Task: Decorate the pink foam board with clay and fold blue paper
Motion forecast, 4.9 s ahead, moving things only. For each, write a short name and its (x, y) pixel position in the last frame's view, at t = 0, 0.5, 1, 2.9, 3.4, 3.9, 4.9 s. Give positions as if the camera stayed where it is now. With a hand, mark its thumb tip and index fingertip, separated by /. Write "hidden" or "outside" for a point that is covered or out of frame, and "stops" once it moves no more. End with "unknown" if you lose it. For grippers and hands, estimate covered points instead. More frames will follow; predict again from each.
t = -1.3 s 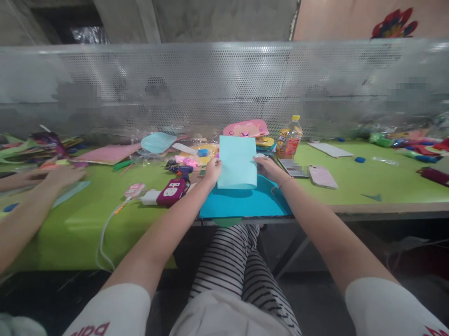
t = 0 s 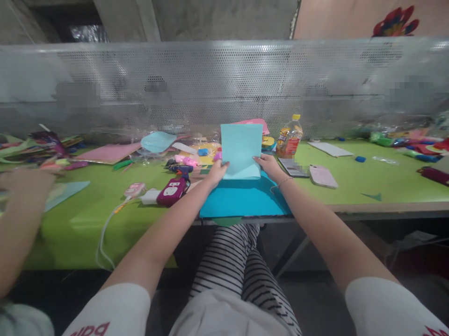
light blue paper sheet: (241, 150) (236, 149) (232, 146) (247, 172) (242, 191) (252, 196) (252, 201)
left hand: (230, 162)/(228, 161) (226, 160)/(224, 160) (222, 158)/(219, 158) unknown
right hand: (252, 159)/(255, 162) (248, 164)/(248, 164) (247, 169)/(249, 166) (257, 158)/(255, 162) (251, 172)/(251, 170) (248, 174)/(247, 174) (248, 178)/(250, 178)

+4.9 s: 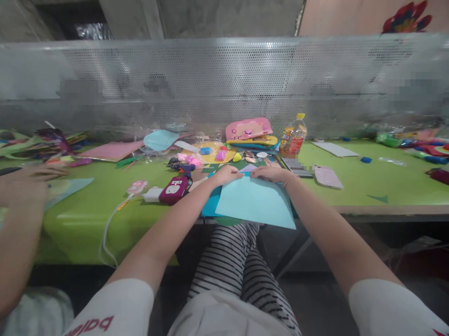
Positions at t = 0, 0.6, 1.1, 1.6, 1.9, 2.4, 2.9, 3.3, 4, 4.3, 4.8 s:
light blue paper sheet: (254, 201) (255, 195) (248, 197) (245, 188) (246, 190) (246, 195) (244, 194) (250, 186) (255, 177) (246, 192) (244, 195)
left hand: (244, 175)/(239, 177) (240, 173)/(235, 175) (243, 179)/(241, 178) (235, 173)/(232, 170) (238, 175)/(235, 172) (240, 177)/(239, 174) (240, 174)/(237, 173) (235, 169)/(233, 168) (231, 164)/(227, 163) (239, 172)/(237, 169) (241, 176)/(239, 173)
right hand: (251, 177)/(253, 178) (260, 173)/(260, 175) (253, 177)/(253, 179) (262, 166)/(262, 169) (256, 161)/(255, 163) (241, 175)/(240, 178) (246, 173)/(242, 176) (252, 168)/(249, 171) (261, 164)/(259, 165) (248, 172)/(245, 174) (244, 174)/(242, 177)

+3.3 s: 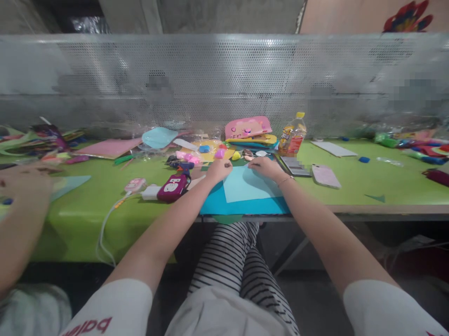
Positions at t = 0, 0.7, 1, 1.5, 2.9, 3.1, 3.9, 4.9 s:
light blue paper sheet: (249, 185) (254, 176) (245, 191) (243, 194) (245, 187) (245, 185) (241, 193) (251, 178)
right hand: (251, 167)/(248, 170) (260, 163)/(258, 164) (246, 171)/(244, 173) (243, 173)/(241, 175) (259, 166)/(261, 168) (261, 162)/(263, 164) (241, 171)/(238, 174) (258, 163)/(254, 165)

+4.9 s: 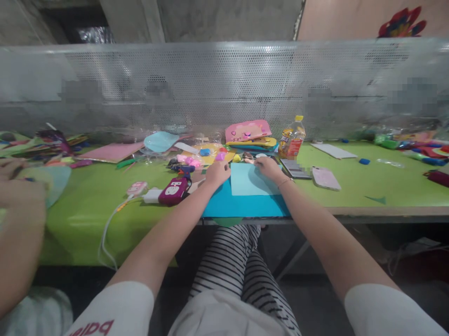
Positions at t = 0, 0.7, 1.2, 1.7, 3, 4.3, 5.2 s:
light blue paper sheet: (251, 180) (242, 195) (245, 189) (246, 186) (244, 194) (246, 192) (248, 183)
left hand: (230, 170)/(227, 168) (239, 176)/(237, 173) (237, 174)/(235, 172) (234, 173)/(231, 171) (237, 177)/(235, 174) (239, 175)/(236, 173) (234, 164)/(231, 162)
right hand: (258, 165)/(254, 167) (242, 173)/(238, 176) (252, 168)/(249, 170) (265, 163)/(260, 164) (244, 172)/(242, 176) (242, 172)/(240, 176) (251, 165)/(248, 168)

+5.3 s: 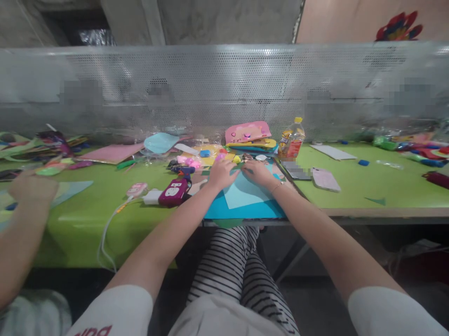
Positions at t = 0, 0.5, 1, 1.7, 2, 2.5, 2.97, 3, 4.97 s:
light blue paper sheet: (245, 190) (243, 192) (243, 192) (248, 188) (246, 187) (246, 187) (247, 186) (247, 186) (247, 178)
right hand: (244, 170)/(241, 172) (243, 172)/(239, 173) (244, 171)/(240, 174) (255, 168)/(253, 170) (261, 165)/(258, 167) (259, 167)/(256, 169) (259, 165)/(261, 165) (259, 164)/(261, 165) (253, 163)/(251, 166)

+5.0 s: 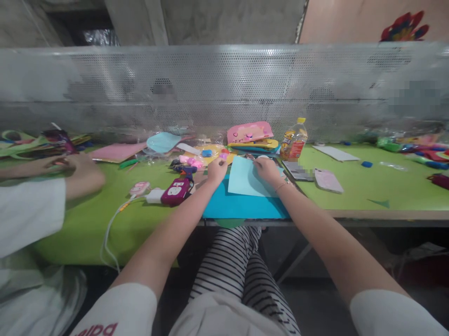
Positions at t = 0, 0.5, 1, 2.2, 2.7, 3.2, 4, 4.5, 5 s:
plastic bag of pink clay: (192, 162) (192, 162) (192, 162) hidden (194, 151) hidden hidden (142, 150) (142, 150)
left hand: (230, 163)/(227, 162) (238, 176)/(236, 176) (230, 176)/(227, 173) (201, 162)/(199, 160) (197, 147)/(196, 148) unknown
right hand: (255, 164)/(253, 167) (255, 167)/(252, 166) (245, 181)/(242, 174) stops

